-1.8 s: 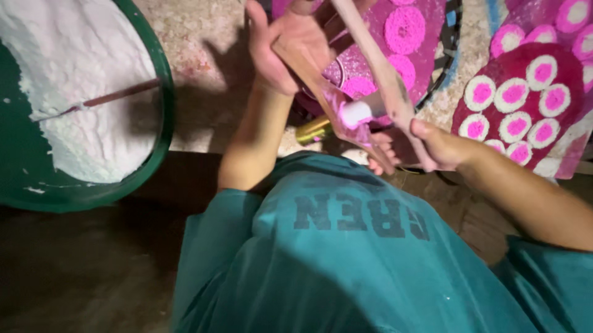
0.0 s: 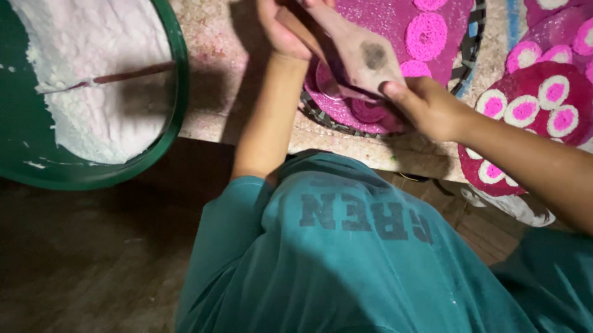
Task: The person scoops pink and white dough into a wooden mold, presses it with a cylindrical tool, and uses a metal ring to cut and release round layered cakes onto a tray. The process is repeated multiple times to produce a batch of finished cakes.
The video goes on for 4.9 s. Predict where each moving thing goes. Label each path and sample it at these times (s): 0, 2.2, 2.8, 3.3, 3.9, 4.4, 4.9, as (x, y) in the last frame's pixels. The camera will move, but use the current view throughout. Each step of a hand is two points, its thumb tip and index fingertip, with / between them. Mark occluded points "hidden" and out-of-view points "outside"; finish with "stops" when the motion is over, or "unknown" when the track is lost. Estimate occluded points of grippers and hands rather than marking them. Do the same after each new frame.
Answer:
wooden press mold with brass cylinder: (326, 67) (329, 23) (310, 18) outside outside (489, 70) (372, 133)
wooden press handle with white plunger: (363, 56) (353, 2) (337, 2) outside outside (513, 84) (405, 132)
metal ring cutter: (332, 81) (332, 81) (332, 81) (332, 81) (321, 31) (352, 33) (377, 43)
right hand: (391, 85)/(397, 104) (379, 21)/(394, 46) (365, 23)/(377, 46) (392, 14)/(403, 30) (450, 26)/(419, 46) (504, 121)/(461, 111) (413, 176)/(434, 153)

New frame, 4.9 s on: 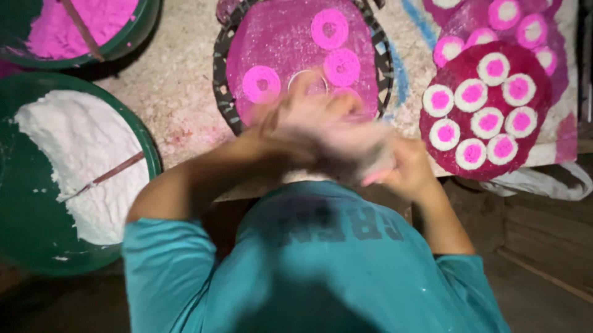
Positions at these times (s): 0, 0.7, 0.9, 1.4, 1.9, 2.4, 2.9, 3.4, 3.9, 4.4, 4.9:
wooden press mold with brass cylinder: (320, 153) (178, 232) outside (53, 116) (33, 107) (55, 99) (32, 106) (94, 97) (26, 118) (30, 104) (51, 116)
wooden press handle with white plunger: (347, 143) (245, 255) (177, 182) outside (11, 14) (52, 6) outside (100, 17) outside outside outside
wooden-handled spatula with pink dough: (83, 30) (83, 30) (83, 30) (139, 20) outside (178, 26) (179, 50) (171, 26) (76, 68) (137, 77) (111, 39)
left hand: (334, 156)/(350, 124) (168, 222)/(164, 194) (82, 235)/(99, 201) (88, 119)/(93, 121) (73, 112)/(69, 111) (93, 108)/(91, 104) (43, 111)/(58, 105) (127, 107)/(86, 65) (52, 98)/(8, 82) (33, 74)/outside (95, 95)/(54, 70)
right hand: (370, 180)/(386, 153) (270, 240)/(265, 214) (195, 126)/(183, 118) (94, 0)/outside (171, 2)/(157, 2) (185, 42)/(160, 21) (195, 60)/(172, 44) (132, 74)/(128, 60) (83, 84)/(21, 71) (142, 92)/(116, 76) (81, 57)/(72, 48)

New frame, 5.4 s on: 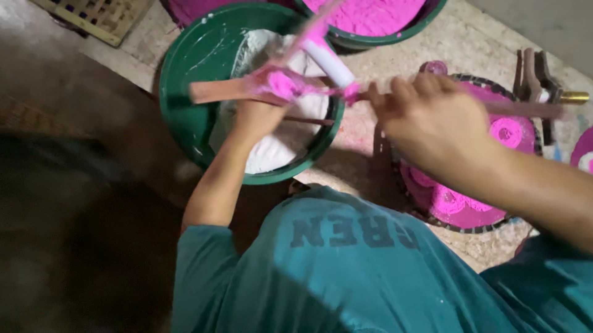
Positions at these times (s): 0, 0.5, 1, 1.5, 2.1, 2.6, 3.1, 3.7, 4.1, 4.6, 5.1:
wooden press mold with brass cylinder: (273, 88) (246, 74) (242, 77) (222, 78) (268, 77) (278, 74) (268, 77) (287, 101) (193, 96) (345, 137) (401, 185)
wooden press handle with white plunger: (310, 35) (260, 14) (250, 12) (223, 9) (290, 6) (295, 5) (289, 4) (333, 52) (206, 22) (492, 136) (443, 209)
wooden-handled spatula with pink dough: (380, 96) (350, 98) (346, 104) (334, 110) (330, 101) (333, 110) (364, 102) (370, 111) (410, 17) (361, 36) (361, 36)
left hand: (292, 93)/(289, 77) (274, 84)/(263, 62) (268, 85)/(266, 79) (251, 82)/(249, 78) (299, 64)/(289, 47) (295, 60)/(287, 48) (296, 76)/(281, 42) (291, 87)/(285, 58) (227, 108)/(231, 102) (370, 162)/(377, 133) (425, 196)/(436, 200)
right hand: (384, 112)/(367, 84) (368, 120)/(358, 94) (358, 123)/(351, 100) (357, 132)/(339, 100) (350, 126)/(339, 100) (353, 129)/(343, 104) (380, 124)/(373, 101) (355, 120)/(334, 95) (377, 23)/(374, 1) (513, 152)/(507, 84) (430, 219)/(466, 199)

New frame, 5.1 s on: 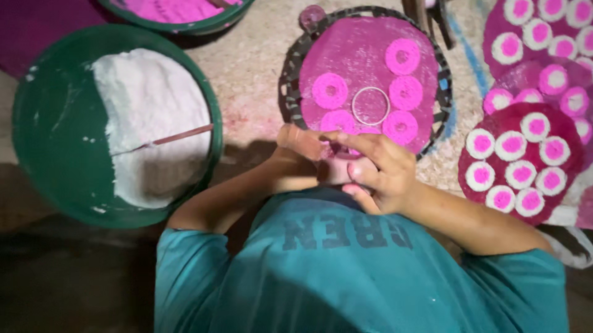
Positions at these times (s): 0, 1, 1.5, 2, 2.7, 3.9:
wooden press mold with brass cylinder: (313, 148) (376, 109) (375, 104) (358, 93) (392, 83) (484, 114)
wooden press handle with white plunger: (341, 168) (411, 93) (407, 93) (385, 88) (425, 89) (517, 131)
metal ring cutter: (370, 105) (370, 105) (370, 105) (370, 105) (367, 109) (357, 51)
left hand: (337, 151)/(355, 147) (325, 32)/(350, 44) (332, 39)/(350, 48) unknown
right hand: (339, 180)/(349, 153) (445, 113)/(428, 147) (435, 112)/(432, 137) (409, 110)/(412, 130) (449, 115)/(434, 134) (494, 174)/(459, 144)

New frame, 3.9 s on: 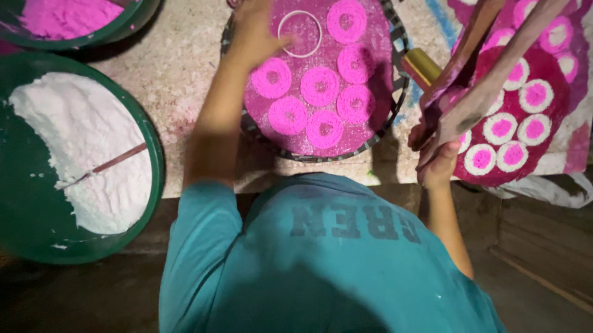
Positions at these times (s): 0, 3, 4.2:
wooden press mold with brass cylinder: (445, 83) (283, 58) (434, 69)
wooden press handle with white plunger: (482, 97) (306, 51) (459, 72)
metal ring cutter: (299, 33) (303, 77) (285, 75)
left hand: (292, 41)/outside (211, 2)/(237, 21) (295, 105)/(264, 55)
right hand: (459, 150)/(426, 119) (330, 64)/(347, 80) (458, 124)/(427, 114)

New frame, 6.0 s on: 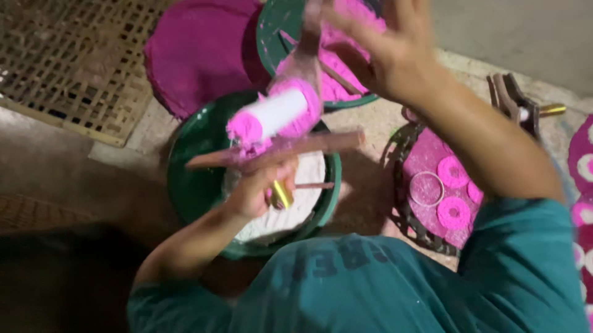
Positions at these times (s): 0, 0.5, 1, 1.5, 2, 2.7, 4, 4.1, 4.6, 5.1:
wooden press mold with brass cylinder: (273, 155) (253, 49) (253, 45) (235, 44) (283, 110) (282, 120) (273, 63) (254, 52) (334, 113) (366, 158)
wooden press handle with white plunger: (298, 83) outside (253, 0) outside (320, 66) (320, 75) (275, 11) (256, 8) (380, 61) (417, 164)
wooden-handled spatula with pink dough: (334, 74) (325, 62) (326, 62) (329, 76) (364, 67) (353, 115) (316, 94) (309, 99) hidden hidden
left hand: (279, 168)/(290, 167) (273, 51)/(275, 58) (272, 46)/(275, 57) (255, 42)/(254, 48) (295, 112)/(289, 91) (297, 110)/(295, 86) (265, 47)/(253, 17) (255, 50)/(229, 16) (335, 135)/(339, 131) (400, 167)/(406, 145)
right hand: (349, 54)/(350, 32) (322, 59)/(325, 55) (325, 64)/(320, 56) (335, 82)/(318, 69) (341, 85)/(337, 80) (343, 125)/(334, 111) (330, 113)/(324, 91) (332, 117)/(323, 97) (418, 44)/(389, 16) (422, 171)/(428, 145)

